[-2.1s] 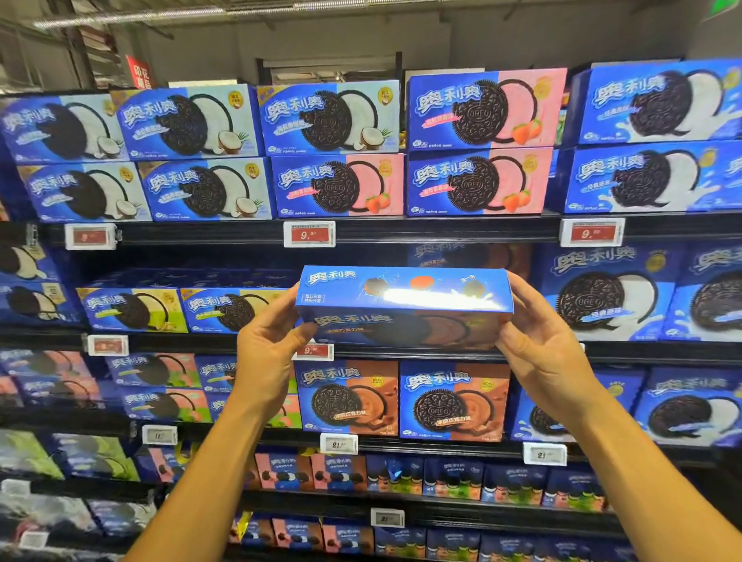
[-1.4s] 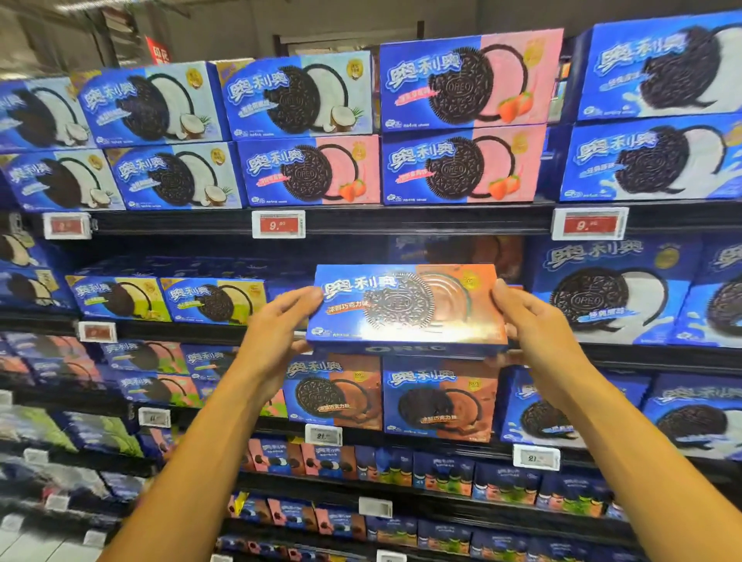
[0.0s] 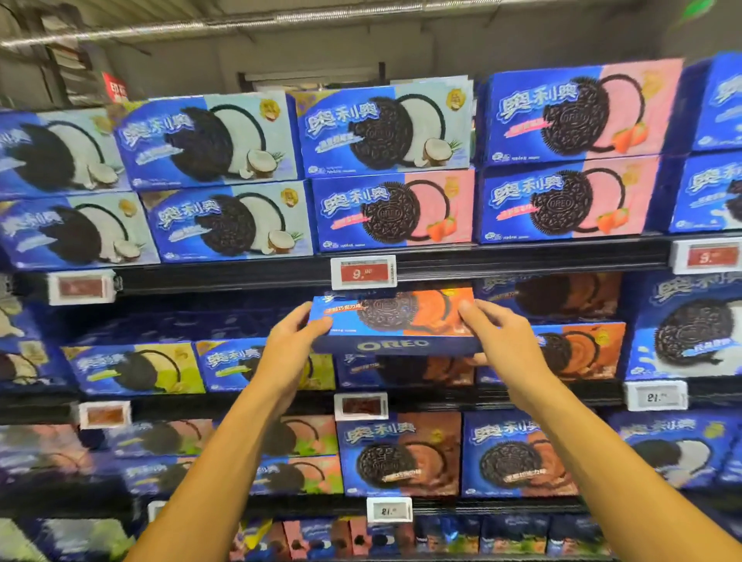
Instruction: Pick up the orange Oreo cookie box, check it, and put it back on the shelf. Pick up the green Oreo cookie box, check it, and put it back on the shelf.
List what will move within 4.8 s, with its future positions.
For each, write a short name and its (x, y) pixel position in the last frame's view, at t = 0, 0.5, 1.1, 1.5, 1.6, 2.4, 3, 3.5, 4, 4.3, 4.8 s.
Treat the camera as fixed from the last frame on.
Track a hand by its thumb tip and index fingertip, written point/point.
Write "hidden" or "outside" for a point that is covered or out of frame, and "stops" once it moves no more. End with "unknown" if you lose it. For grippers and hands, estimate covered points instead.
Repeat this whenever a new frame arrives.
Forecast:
orange and blue Oreo box: (394, 320) (401, 305) (407, 305) stops
green and blue pistachio Oreo box: (133, 369) (133, 369) (133, 369) (133, 369) (133, 369) (133, 369) (133, 369) (129, 368) (86, 366) (64, 370) (93, 412)
left hand: (327, 319)/(333, 307) (344, 308)/(334, 292) (354, 318)/(336, 303) (349, 309)/(333, 289) (345, 309)/(332, 293) (143, 431)/(173, 416) (35, 383)/(34, 362) (65, 363)/(73, 348) outside/(41, 351) outside/(4, 352) outside/(3, 390)
right hand: (460, 300)/(452, 308) (465, 293)/(473, 295) (467, 300)/(476, 294) (472, 300)/(476, 291) (474, 302)/(479, 292) (422, 356)/(401, 350) (179, 381)/(178, 360) (181, 373)/(209, 347) (143, 358)/(147, 334) (146, 358)/(145, 338) (185, 404)/(204, 383)

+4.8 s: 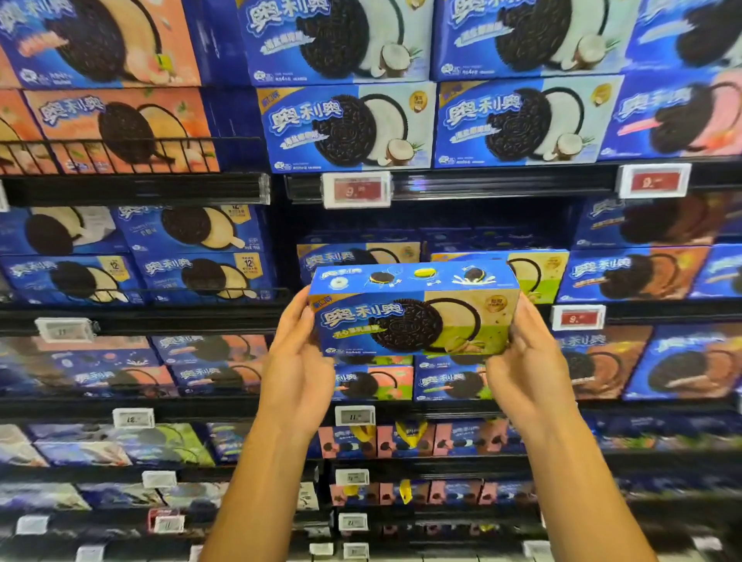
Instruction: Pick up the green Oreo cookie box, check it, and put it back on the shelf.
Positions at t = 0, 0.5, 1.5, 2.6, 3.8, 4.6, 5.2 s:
green and blue pistachio Oreo box: (413, 311) (508, 374) (560, 392) (621, 427) (607, 405) (591, 400) (591, 401)
left hand: (312, 311)/(318, 289) (402, 376)/(415, 357) (450, 400)/(448, 377) (734, 484)/(663, 415) (480, 404)/(502, 380) (488, 402)/(496, 394) (471, 404)/(478, 398)
right hand: (509, 303)/(495, 287) (617, 360)/(571, 343) (677, 404)/(638, 374) (603, 458)/(588, 456) outside/(686, 403) outside outside

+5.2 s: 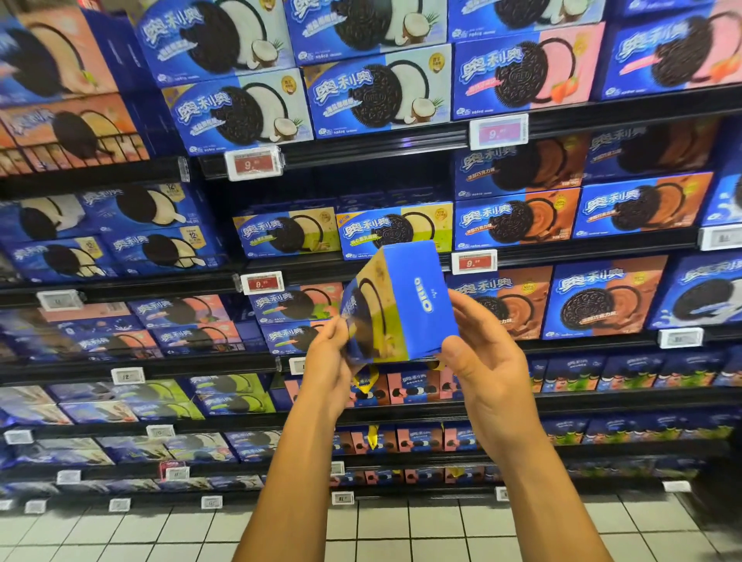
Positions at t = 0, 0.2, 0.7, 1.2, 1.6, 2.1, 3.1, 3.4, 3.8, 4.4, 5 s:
green and blue pistachio Oreo box: (397, 304) (404, 298) (419, 311) (414, 299) (416, 306) (420, 297) (418, 280) (386, 285) (392, 299) (405, 309) (411, 317)
left hand: (343, 325)/(358, 324) (328, 311)/(331, 299) (333, 307)/(328, 293) (327, 303)/(326, 293) (309, 286)/(332, 289) (318, 291)/(338, 274) (394, 277)/(417, 272) (332, 283)/(368, 270) (314, 301)/(368, 283) (307, 323)/(319, 301) (317, 335)/(319, 308)
right hand: (444, 335)/(447, 289) (491, 322)/(495, 283) (512, 321)/(497, 300) (508, 312)/(480, 297) (507, 300)/(474, 287) (511, 299)/(474, 284) (422, 311)/(426, 268) (457, 295)/(452, 262) (494, 293)/(474, 279) (489, 308)/(489, 282) (497, 313)/(492, 287)

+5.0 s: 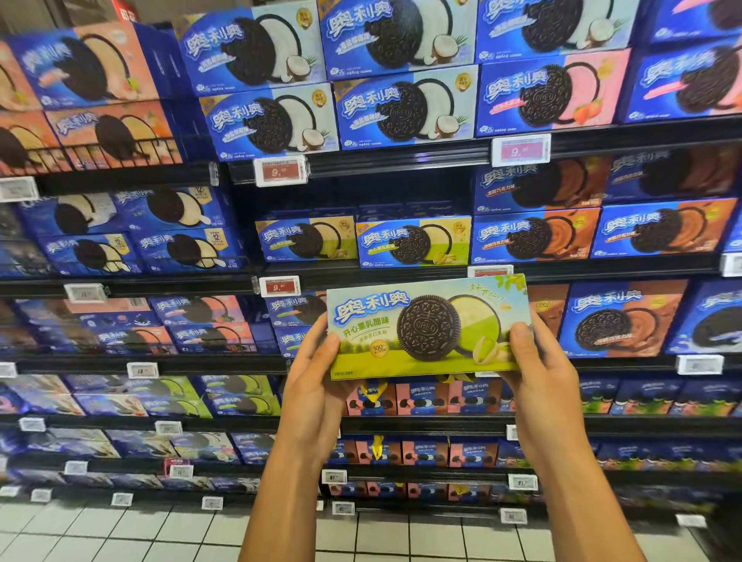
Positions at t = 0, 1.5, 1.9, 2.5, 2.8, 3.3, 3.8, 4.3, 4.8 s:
green and blue pistachio Oreo box: (429, 327) (416, 310) (419, 313) (426, 318) (430, 323) (429, 301) (439, 294) (398, 286) (331, 283)
left hand: (337, 339)/(338, 313) (327, 335)/(310, 301) (338, 329)/(319, 296) (337, 320)/(335, 307) (323, 299)/(351, 316) (327, 301)/(351, 290) (342, 306)/(346, 288) (380, 285)/(391, 274) (253, 290)/(291, 275)
right hand: (516, 327)/(511, 302) (499, 338)/(506, 297) (509, 332)/(518, 296) (528, 322)/(505, 310) (537, 319)/(510, 315) (540, 313)/(520, 296) (529, 307)/(498, 294) (413, 310)/(410, 279) (416, 285)/(436, 255)

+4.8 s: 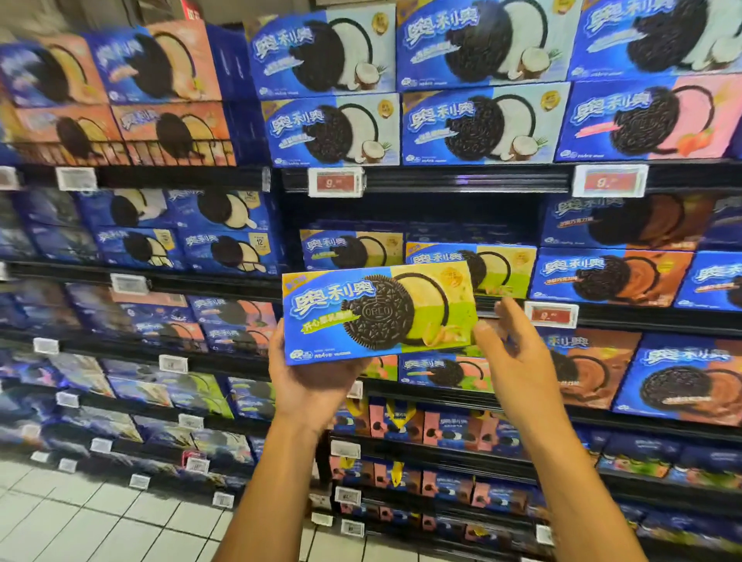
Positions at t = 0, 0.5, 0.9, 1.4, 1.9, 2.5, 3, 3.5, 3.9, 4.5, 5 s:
green and blue pistachio Oreo box: (379, 311) (345, 285) (337, 264) (343, 256) (340, 262) stops
pink, green and blue Oreo box: (378, 367) (378, 367) (378, 367) (378, 367) (378, 367) (378, 367) (378, 367) (285, 293) (263, 291) (270, 320) (359, 379)
left hand: (299, 316)/(339, 299) (268, 281)/(277, 269) (284, 258)/(287, 245) (294, 251)/(291, 234) (298, 252)/(295, 241) (274, 299)/(278, 290) (313, 329)/(298, 319) (316, 316)/(310, 315) (299, 327)/(294, 322) (291, 352)/(290, 340) (322, 394)/(320, 373)
right hand: (476, 324)/(499, 291) (393, 300)/(411, 276) (378, 280)/(384, 256) (381, 272)/(386, 254) (384, 272)/(399, 262) (406, 311)/(406, 303) (382, 347)/(392, 335) (387, 351)/(396, 338) (366, 338)/(371, 327) (387, 367)/(390, 360) (470, 390)/(472, 387)

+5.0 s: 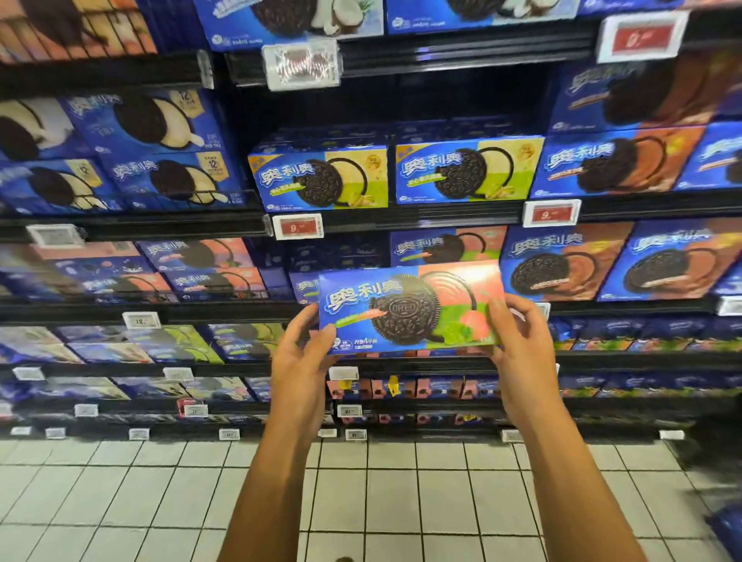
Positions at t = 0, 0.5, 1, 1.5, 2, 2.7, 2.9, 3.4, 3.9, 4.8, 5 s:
pink, green and blue Oreo box: (410, 307) (490, 321) (545, 329) (576, 346) (562, 361) (560, 347) (565, 340) (536, 335) (526, 322) (558, 334) (578, 332)
left hand: (332, 329)/(322, 306) (357, 334)/(358, 305) (388, 346)/(375, 305) (469, 368)/(415, 287) (572, 398)/(526, 317) (482, 358)/(483, 311) (428, 332)/(433, 296) (394, 333)/(392, 306) (409, 336)/(423, 326) (399, 319)/(430, 328) (403, 300)/(439, 309)
right hand: (493, 301)/(492, 298) (564, 332)/(555, 295) (613, 347)/(627, 295) (599, 345)/(581, 313) (553, 367)/(516, 353) (577, 349)/(560, 348) (620, 339)/(603, 332) (642, 327)/(632, 309) (598, 352)/(604, 309) (661, 313)/(651, 272) (663, 313)/(629, 302)

